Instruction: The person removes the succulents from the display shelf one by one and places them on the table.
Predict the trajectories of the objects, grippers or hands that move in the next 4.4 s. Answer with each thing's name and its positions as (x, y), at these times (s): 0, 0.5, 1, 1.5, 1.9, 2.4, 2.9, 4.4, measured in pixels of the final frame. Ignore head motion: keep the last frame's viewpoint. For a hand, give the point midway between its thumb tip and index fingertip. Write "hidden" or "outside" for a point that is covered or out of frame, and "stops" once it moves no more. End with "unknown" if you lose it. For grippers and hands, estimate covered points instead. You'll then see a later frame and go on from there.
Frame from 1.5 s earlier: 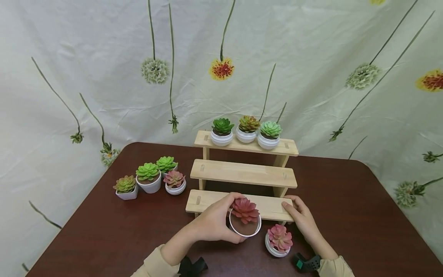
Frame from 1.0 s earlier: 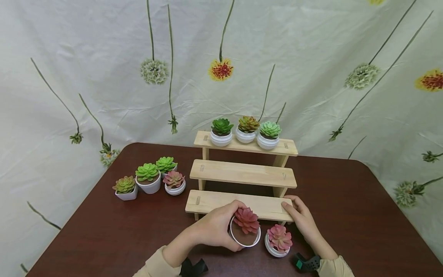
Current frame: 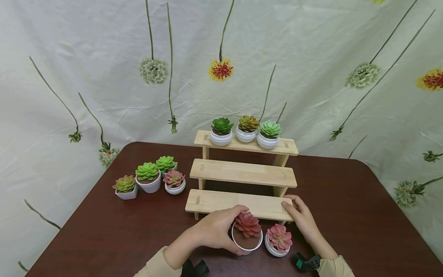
dark green succulent in ribbed white pot: (221, 132) (221, 132) (221, 132) (221, 132) (221, 132) (222, 132) (221, 131) (225, 153)
left hand: (238, 231) (231, 195) (216, 170) (212, 156) (211, 146) (209, 135) (211, 130) (218, 154)

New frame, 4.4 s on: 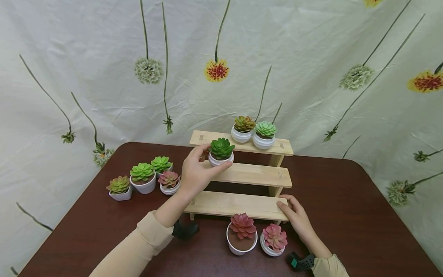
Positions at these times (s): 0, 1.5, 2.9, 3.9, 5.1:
dark green succulent in ribbed white pot: (221, 153) (220, 198) (215, 224) (213, 231) (213, 232)
left hand: (214, 154) (213, 199) (207, 224) (207, 230) (208, 220)

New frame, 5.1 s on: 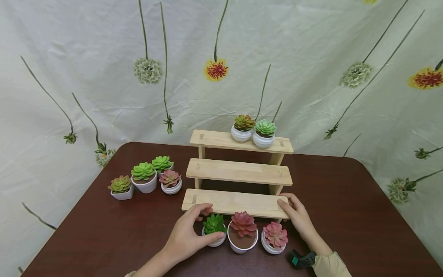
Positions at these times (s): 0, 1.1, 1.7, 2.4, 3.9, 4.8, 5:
left hand: (209, 219) (214, 179) (214, 153) (213, 139) (229, 129) stops

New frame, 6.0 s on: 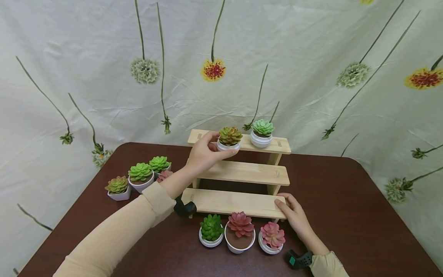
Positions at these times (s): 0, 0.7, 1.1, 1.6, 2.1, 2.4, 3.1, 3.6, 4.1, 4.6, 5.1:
olive-orange succulent in ribbed white pot: (229, 141) (222, 160) (216, 172) (199, 184) (179, 193) (166, 196) (162, 201) stops
left hand: (221, 142) (211, 163) (207, 174) (191, 186) (172, 193) (160, 196) (155, 202) (156, 203) (155, 202) (155, 199) (157, 188)

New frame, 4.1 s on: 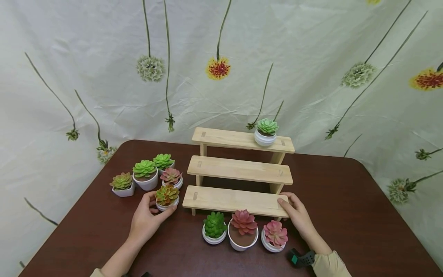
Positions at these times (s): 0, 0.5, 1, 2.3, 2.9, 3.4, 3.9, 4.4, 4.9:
left hand: (159, 198) (158, 196) (161, 185) (207, 138) (224, 133) (237, 131) (245, 131) (251, 130) (257, 134)

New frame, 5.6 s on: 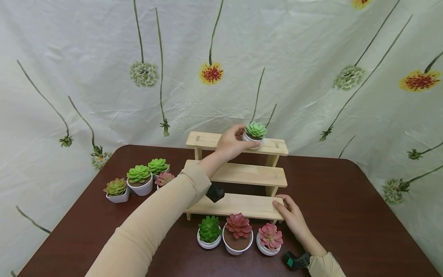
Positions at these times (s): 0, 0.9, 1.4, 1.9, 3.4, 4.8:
mint green succulent in ribbed white pot: (254, 135) (233, 133) (214, 144) (197, 157) (148, 191) (134, 202)
left hand: (244, 135) (224, 134) (204, 144) (187, 158) (141, 189) (127, 200)

